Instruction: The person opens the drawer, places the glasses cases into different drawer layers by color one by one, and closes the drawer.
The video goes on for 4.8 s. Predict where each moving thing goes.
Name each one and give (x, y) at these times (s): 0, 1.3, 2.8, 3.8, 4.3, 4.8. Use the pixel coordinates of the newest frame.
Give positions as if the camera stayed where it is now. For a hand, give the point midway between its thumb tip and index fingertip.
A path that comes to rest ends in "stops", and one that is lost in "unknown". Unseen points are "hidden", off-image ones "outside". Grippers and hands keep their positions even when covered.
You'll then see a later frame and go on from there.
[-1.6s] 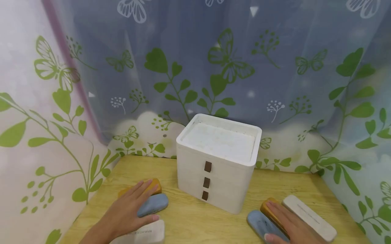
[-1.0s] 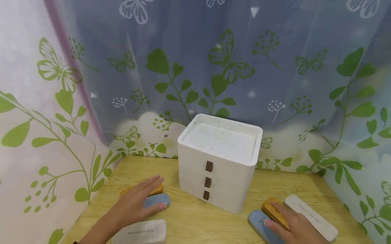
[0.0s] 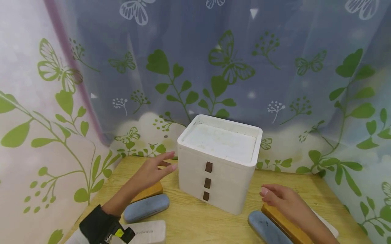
left hand: (178, 157) (183, 137) (182, 140) stops
right hand: (258, 184) (252, 166) (250, 159) (251, 153) stops

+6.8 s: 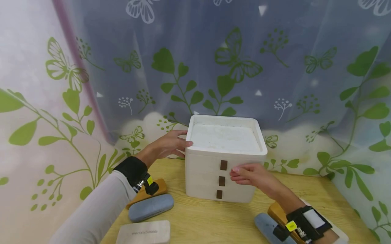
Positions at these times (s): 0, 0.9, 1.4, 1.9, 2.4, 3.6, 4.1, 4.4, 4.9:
white drawer with brown tab: (224, 160) (224, 160) (225, 161) (224, 162) (224, 166) (226, 176) (227, 180) (227, 182) (227, 184)
right hand: (231, 168) (223, 168) (222, 168) (224, 172) (225, 178) (227, 194) (228, 202) (227, 206) (227, 209)

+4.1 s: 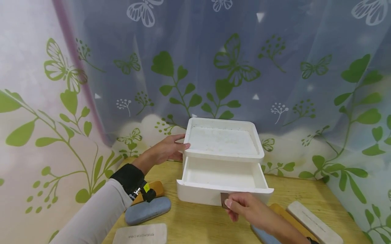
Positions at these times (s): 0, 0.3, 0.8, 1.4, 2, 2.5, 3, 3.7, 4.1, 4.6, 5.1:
right hand: (225, 204) (225, 208) (224, 211) (228, 214) (264, 211) (277, 208) (279, 211) (279, 216) (279, 218) (278, 220) (279, 222)

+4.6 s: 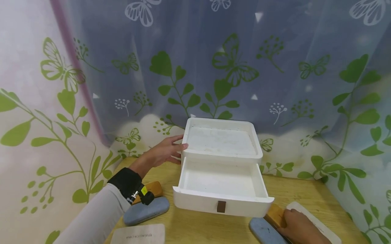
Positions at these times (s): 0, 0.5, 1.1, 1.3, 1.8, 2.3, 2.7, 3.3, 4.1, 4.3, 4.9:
yellow glasses case: (286, 224) (286, 224) (286, 224) (287, 223) (291, 220) (296, 215) (297, 211) (299, 202) (295, 188) (291, 184) (273, 175)
right hand: (277, 221) (277, 222) (278, 221) (278, 219) (283, 208) (285, 202) (285, 197) (286, 187) (283, 175) (279, 172) (261, 166)

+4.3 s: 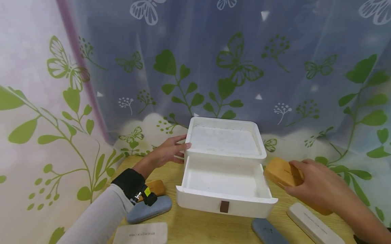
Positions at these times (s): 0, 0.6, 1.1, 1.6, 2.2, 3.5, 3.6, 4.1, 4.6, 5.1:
yellow glasses case: (296, 185) (279, 176) (262, 170) (243, 169) (230, 173) (223, 176) stops
right hand: (283, 173) (265, 166) (248, 163) (231, 164) (220, 171) (221, 179) (220, 179) (219, 177) (219, 178) (226, 172)

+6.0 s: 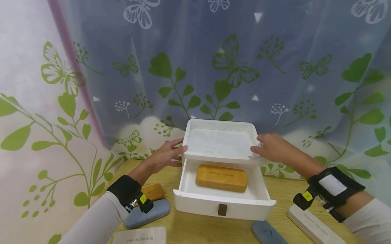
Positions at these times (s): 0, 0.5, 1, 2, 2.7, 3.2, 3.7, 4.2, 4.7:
left hand: (187, 141) (187, 142) (187, 142) (171, 173) (150, 189) (150, 192) (149, 192) (149, 191) (150, 182)
right hand: (250, 144) (252, 150) stops

